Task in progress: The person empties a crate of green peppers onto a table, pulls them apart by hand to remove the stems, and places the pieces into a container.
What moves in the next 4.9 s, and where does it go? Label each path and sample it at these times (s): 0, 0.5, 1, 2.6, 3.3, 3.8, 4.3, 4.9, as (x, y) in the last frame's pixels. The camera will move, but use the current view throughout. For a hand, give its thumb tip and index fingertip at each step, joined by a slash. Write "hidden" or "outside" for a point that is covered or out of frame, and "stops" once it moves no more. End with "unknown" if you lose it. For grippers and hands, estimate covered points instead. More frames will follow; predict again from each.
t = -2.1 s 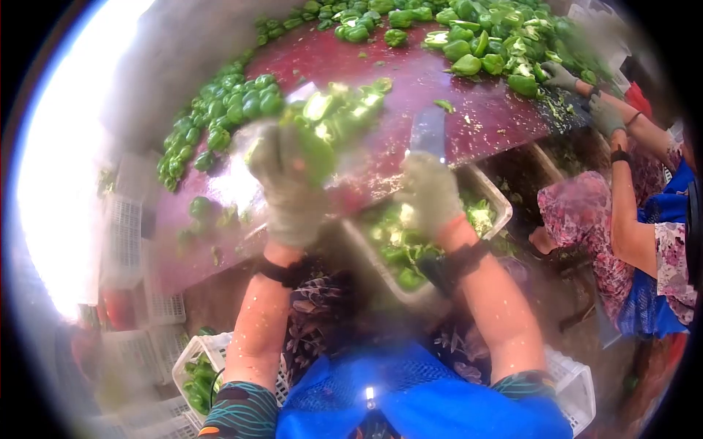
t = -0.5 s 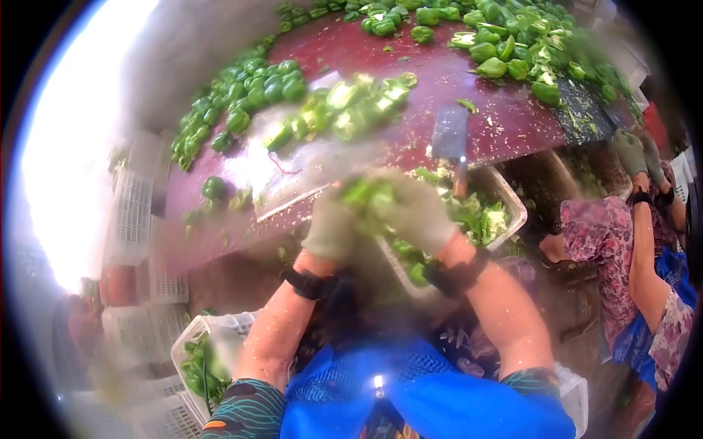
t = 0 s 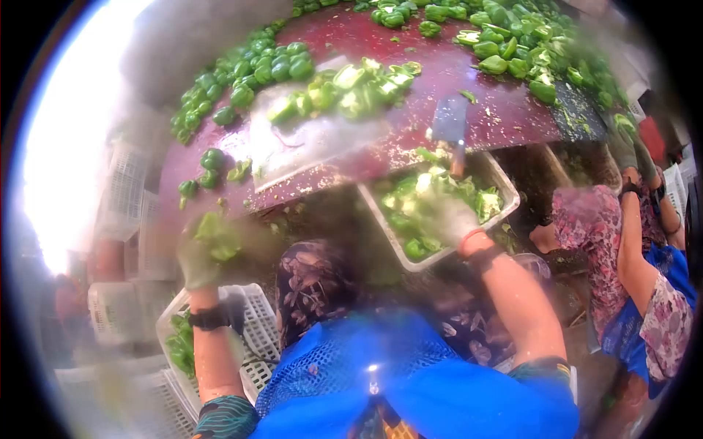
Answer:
cut green pepper half: (218, 236) (326, 210) (324, 205) (331, 211) (319, 185) (322, 201) (322, 205) (329, 173)
left hand: (209, 232)/(210, 208) (309, 195)/(316, 183) (315, 192)/(322, 185) (327, 204)/(331, 186) (321, 169)/(319, 178) (322, 189)/(322, 182) (321, 192)/(323, 184) (330, 165)/(324, 166)
right hand: (435, 220)/(425, 196) (424, 211)/(421, 187) (409, 181)/(414, 171) (407, 202)/(416, 192) (412, 180)/(418, 178) (412, 188)/(419, 188) (395, 203)/(397, 191) (401, 179)/(405, 177)

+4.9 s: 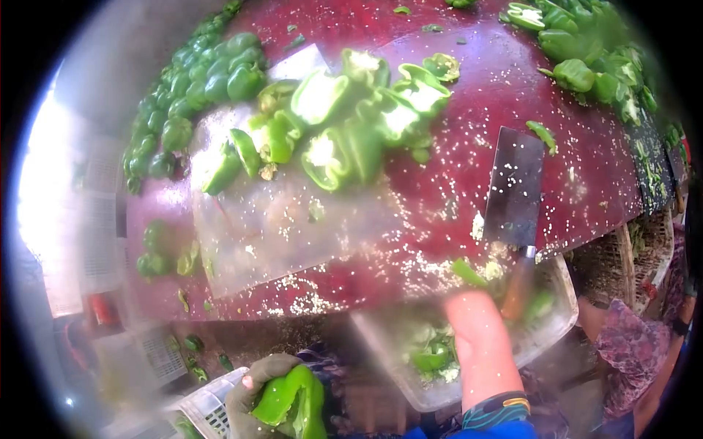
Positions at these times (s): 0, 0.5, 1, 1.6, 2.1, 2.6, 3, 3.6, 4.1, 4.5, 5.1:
cut green pepper half: (292, 401) (288, 438) (174, 411) hidden hidden hidden hidden hidden hidden hidden hidden
cut green pepper half: hidden hidden hidden hidden hidden hidden hidden hidden hidden (317, 396) (362, 357)
cut green pepper half: hidden hidden hidden hidden hidden (304, 98) (317, 80) (312, 117) (309, 149) (307, 172) (307, 172)
cut green pepper half: hidden hidden hidden hidden hidden (350, 68) (359, 65) (381, 103) (371, 130) stops
left hand: (291, 395)/(284, 361) outside/(271, 394) (170, 408)/(158, 397) (191, 409)/(180, 398) (178, 369)/(165, 347) (250, 187)/(239, 147) (361, 93)/(352, 48) (366, 126)/(363, 87) (333, 180)/(325, 128) (292, 384)/(309, 302) (353, 371)/(360, 340)
right hand: (415, 230)/(420, 223) (437, 307)/(439, 292) (478, 396)/(473, 376) (560, 408)/(555, 383) (524, 330)/(522, 302) (537, 288)/(550, 256) (524, 268)/(534, 223) (413, 123)/(399, 90) (450, 163)/(444, 141) (352, 424)/(349, 397) (374, 378)/(369, 358)

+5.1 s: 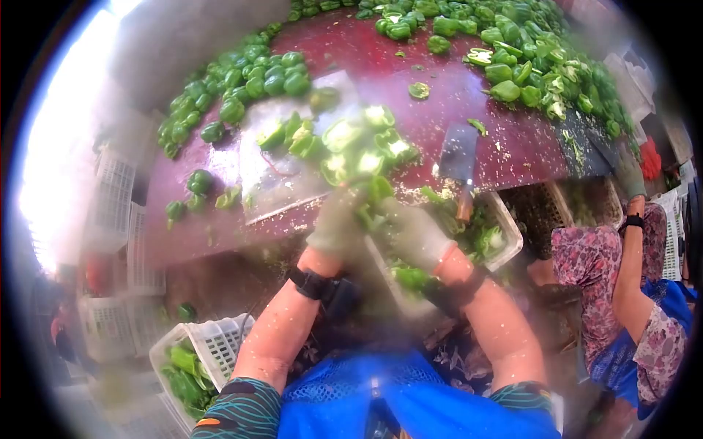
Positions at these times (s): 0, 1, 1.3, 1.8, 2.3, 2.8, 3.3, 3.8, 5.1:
cut green pepper half: (373, 200) (390, 200) (339, 197) (260, 195) hidden hidden hidden hidden hidden
cut green pepper half: (369, 164) (369, 164) (369, 164) (369, 164) (369, 164) (368, 155) (379, 183) (355, 223) (355, 215)
left hand: (371, 196)/(375, 179) (388, 211)/(390, 183) (399, 217)/(405, 192) (266, 198)/(263, 185) (174, 360)/(166, 354) (172, 376)/(169, 375) (181, 278)/(177, 256) (355, 209)/(358, 195) (345, 219)/(351, 199)
right hand: (379, 224)/(375, 218) (418, 199)/(419, 195) (407, 203)/(405, 191) (430, 182)/(433, 170) (396, 188)/(393, 179) (368, 160)/(364, 147) (367, 181)/(369, 166) (369, 232)/(370, 209) (400, 237)/(399, 217)

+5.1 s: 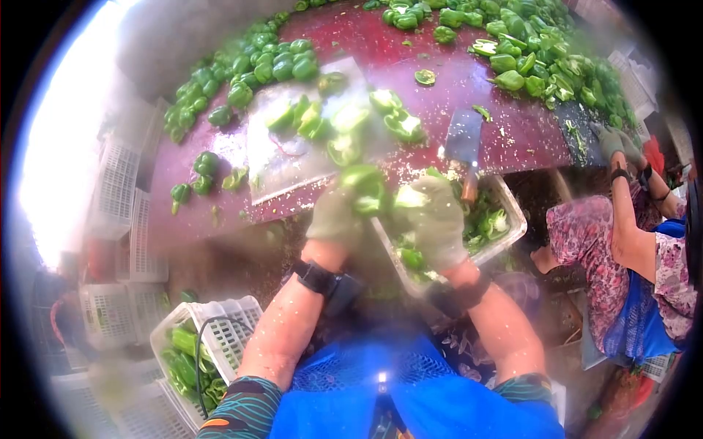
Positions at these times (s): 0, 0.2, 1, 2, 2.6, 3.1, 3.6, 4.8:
cleaver with wooden handle: (464, 148) (464, 148) (464, 148) (464, 148) (464, 148) (464, 148) (464, 148) (445, 131)
cut green pepper half: (364, 189) (348, 177) hidden hidden hidden hidden hidden hidden
cut green pepper half: (404, 126) (404, 126) (397, 125) (352, 205) (350, 191) (366, 186) (373, 192) (351, 173)
left hand: (354, 192)/(360, 173) (339, 182)/(340, 160) (160, 352)/(156, 348) (359, 209)/(359, 184) (345, 201)/(351, 171) (350, 198)/(353, 168) (365, 195)/(372, 169) (347, 188)/(349, 174)
right hand: (409, 207)/(408, 185) (432, 201)/(429, 188) (413, 124)/(412, 120) (360, 232)/(353, 217) (380, 212)/(381, 208) (398, 206)/(406, 200) (404, 203)/(403, 198) (442, 172)/(439, 159)

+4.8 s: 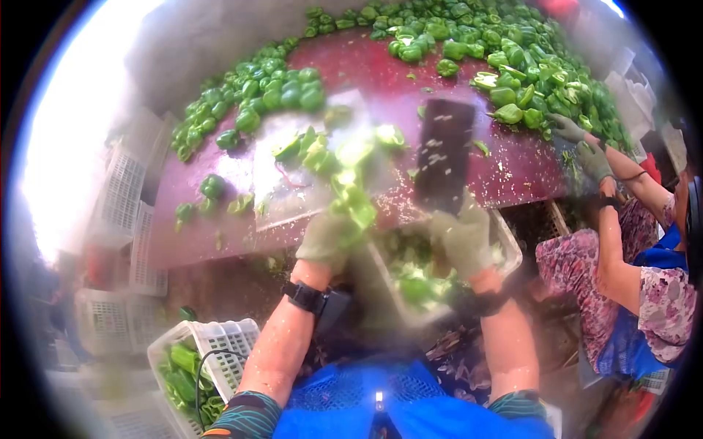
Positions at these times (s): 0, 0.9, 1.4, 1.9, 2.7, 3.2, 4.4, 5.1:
cleaver with wooden handle: (444, 176) (443, 177) (446, 192) (452, 184) stops
cut green pepper half: (354, 209) (366, 234) (310, 203) (195, 289) hidden hidden hidden hidden
cut green pepper half: (347, 179) (347, 179) (347, 179) (347, 179) (342, 178) (339, 188) (374, 233) (369, 246)
left hand: (349, 224)/(351, 210) (359, 249)/(370, 221) (319, 210)/(320, 195) (195, 284)/(189, 271) (339, 191)/(355, 174) (340, 203)/(346, 170) (365, 229)/(375, 220) (368, 232)/(374, 231)
right hand: (439, 216)/(436, 203) (440, 196)/(439, 192) (422, 187)/(431, 176) (425, 218)/(430, 207) (385, 234)/(387, 228) (394, 220)/(392, 201) (375, 260)/(373, 254) (382, 266)/(377, 256)

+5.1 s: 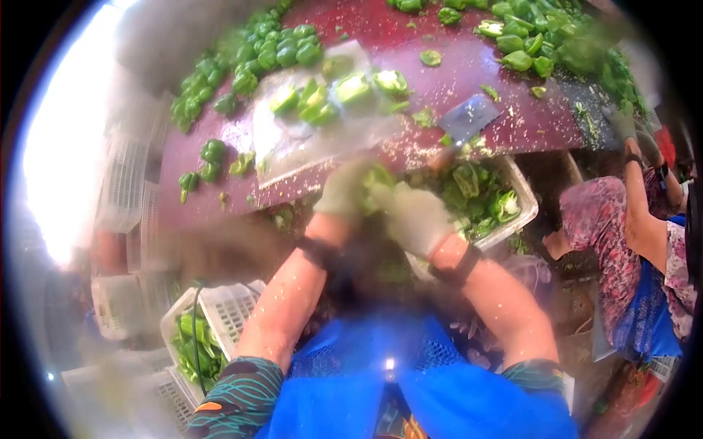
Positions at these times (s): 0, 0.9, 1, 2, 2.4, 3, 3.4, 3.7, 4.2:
cut green pepper half: (376, 189) (284, 187) (232, 214) hidden hidden hidden hidden hidden hidden
cut green pepper half: (316, 108) (316, 108) (316, 108) (323, 110) (346, 131) (395, 122) (399, 128) (382, 132) (368, 145)
left hand: (373, 172)/(380, 172) (292, 192)/(291, 178) (240, 213)/(235, 199) (318, 131)/(321, 114) (350, 139)/(352, 120) (406, 145)/(401, 112) (371, 130)/(366, 96) (379, 142)/(374, 117) (370, 131)/(369, 120)
right hand: (390, 207)/(385, 197) (409, 160)/(408, 150) (416, 157)/(415, 147) (406, 171)/(402, 161) (401, 157)/(398, 154) (408, 124)/(407, 125) (411, 124)/(408, 120) (385, 131)/(388, 111) (380, 160)/(377, 144)

